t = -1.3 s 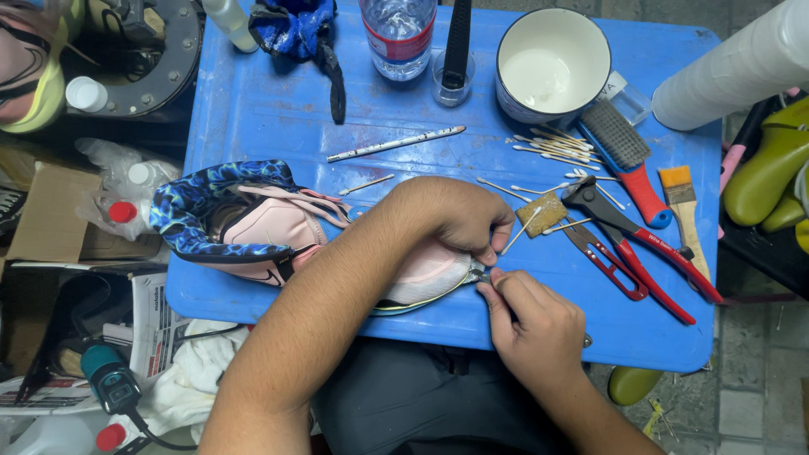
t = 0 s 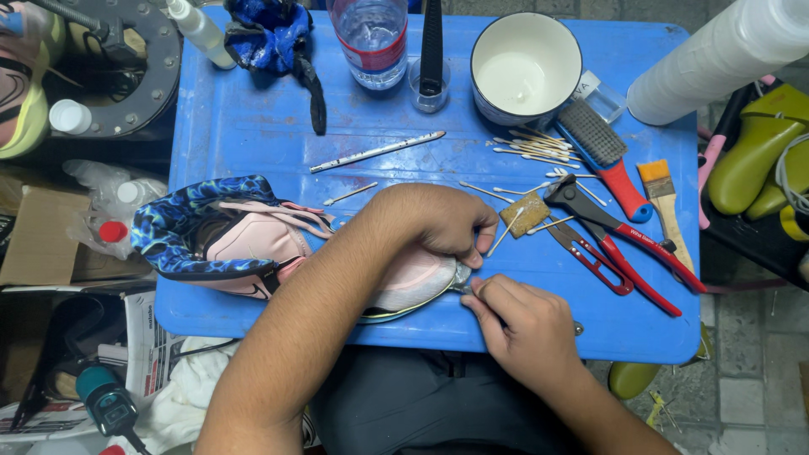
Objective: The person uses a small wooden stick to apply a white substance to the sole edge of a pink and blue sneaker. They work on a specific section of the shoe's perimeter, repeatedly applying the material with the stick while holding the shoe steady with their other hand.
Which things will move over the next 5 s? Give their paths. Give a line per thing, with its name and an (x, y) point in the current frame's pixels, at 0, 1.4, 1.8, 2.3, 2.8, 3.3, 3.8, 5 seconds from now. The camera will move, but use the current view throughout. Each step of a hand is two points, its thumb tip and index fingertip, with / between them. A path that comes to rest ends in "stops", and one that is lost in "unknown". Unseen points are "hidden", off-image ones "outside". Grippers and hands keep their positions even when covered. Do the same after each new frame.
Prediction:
slim gray hand tool: (473, 293) (497, 273) (479, 262) (474, 265) (479, 268) (481, 273) stops
left hand: (476, 273)/(477, 253) (471, 261)/(474, 257) (461, 259)/(473, 255) (463, 265)/(476, 257) stops
right hand: (466, 304)/(481, 299) (486, 283)/(498, 270) (480, 273)/(493, 261) (473, 277)/(491, 267) (476, 281)/(498, 277) (474, 286)/(496, 280) (478, 291)/(488, 280) (478, 286)/(489, 276)

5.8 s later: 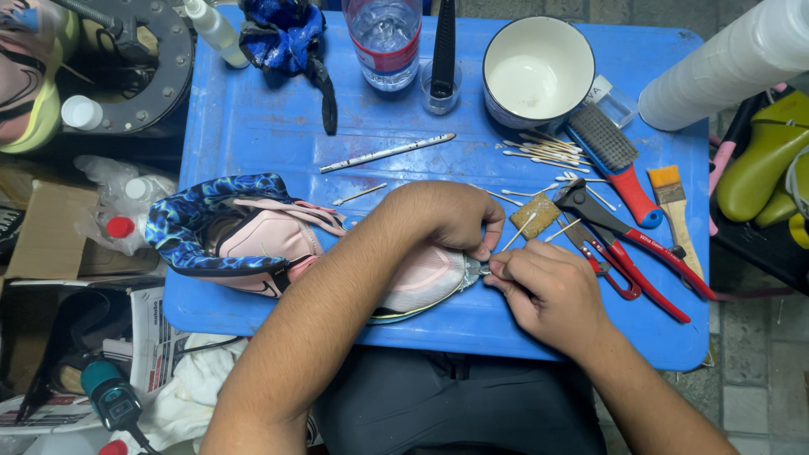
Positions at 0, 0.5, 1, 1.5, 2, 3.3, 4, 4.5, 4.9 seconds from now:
slim gray hand tool: (488, 272) (491, 278) (487, 270) (490, 275) (490, 268) (532, 277) (494, 274) stops
right hand: (488, 282)/(500, 271) (489, 285)/(499, 275) (487, 280)/(500, 272) (487, 285)/(499, 275) (485, 278)/(499, 272) (529, 291)/(526, 273) (494, 282)/(497, 269) (489, 278)/(494, 271) (487, 283)/(494, 273)

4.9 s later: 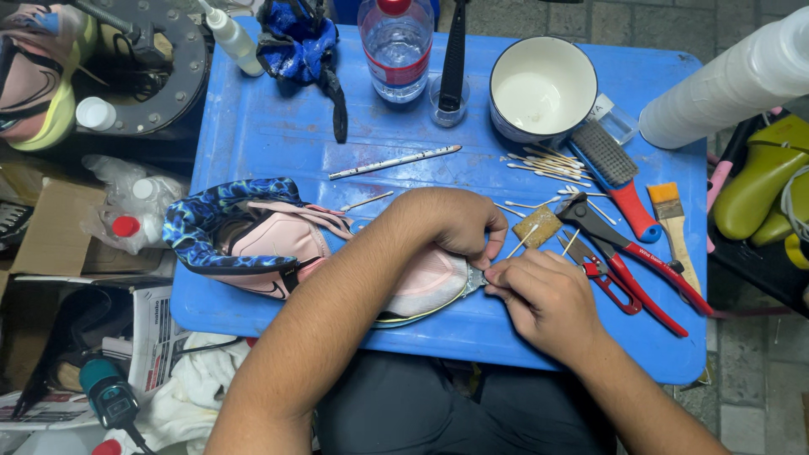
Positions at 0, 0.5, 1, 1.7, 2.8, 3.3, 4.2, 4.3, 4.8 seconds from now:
slim gray hand tool: (492, 283) (490, 283) (489, 279) (500, 291) (494, 307) (497, 311) (498, 314) (495, 319) (492, 323)
left hand: (477, 272)/(484, 260) (479, 271)/(486, 260) (479, 273)/(484, 260) (482, 275)/(489, 262) (480, 284)/(483, 275) (481, 280)/(487, 276) stops
right hand: (489, 291)/(496, 281) (490, 289)/(501, 285) (486, 285)/(497, 279) (490, 297)/(499, 289) (490, 321)/(490, 301) (484, 318)/(484, 303) (479, 315)/(482, 298) (475, 316)/(480, 300) (470, 319)/(476, 307)

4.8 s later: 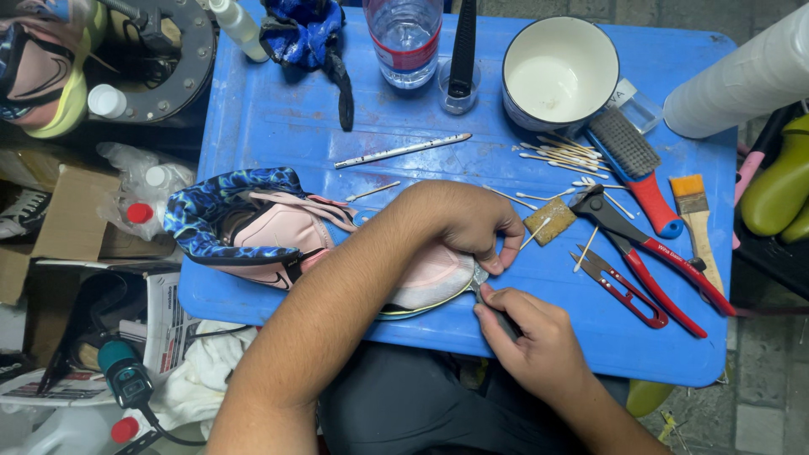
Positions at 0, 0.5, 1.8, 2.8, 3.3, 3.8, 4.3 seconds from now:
slim gray hand tool: (501, 317) (501, 315) (498, 289) (493, 290) (496, 287) (497, 285) (505, 288)
left hand: (491, 278)/(501, 267) (489, 276)/(499, 267) (492, 274)/(500, 264) (494, 271)/(498, 265) (494, 270)/(498, 264) (495, 263)/(497, 259) (500, 268)/(506, 253)
right hand: (478, 313)/(485, 301) (483, 312)/(488, 300) (488, 297)/(500, 291) (487, 298)/(499, 290) (486, 295)/(498, 287) (489, 292)/(502, 284) (492, 294)/(506, 283)

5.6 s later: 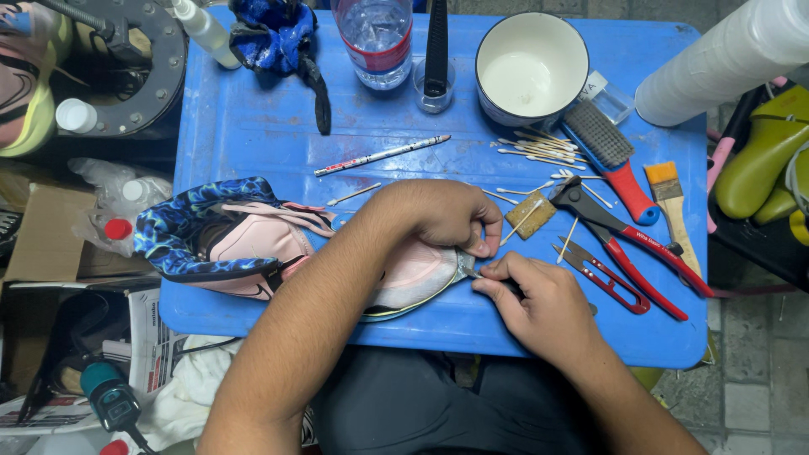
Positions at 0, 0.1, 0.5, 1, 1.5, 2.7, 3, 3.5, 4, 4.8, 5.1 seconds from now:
slim gray hand tool: (492, 281) (493, 280) (487, 282) (484, 280) (481, 277) (482, 272) (481, 270) (482, 276) stops

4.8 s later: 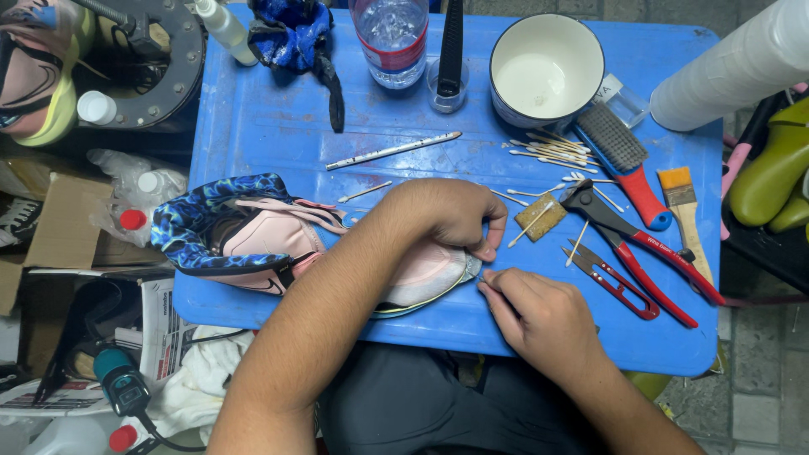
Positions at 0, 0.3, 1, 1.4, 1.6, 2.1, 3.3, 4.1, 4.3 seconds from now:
left hand: (487, 264)/(487, 251) (479, 260)/(487, 253) (486, 259)/(488, 254) (490, 259)/(490, 255) (492, 260)/(493, 258) (491, 256)/(488, 258) (487, 245)/(492, 248) stops
right hand: (481, 294)/(493, 290) (480, 288)/(494, 285) (480, 289)/(492, 285) (485, 277)/(498, 271) (484, 284)/(497, 280) (489, 282)/(503, 278) (487, 276)/(501, 273) stops

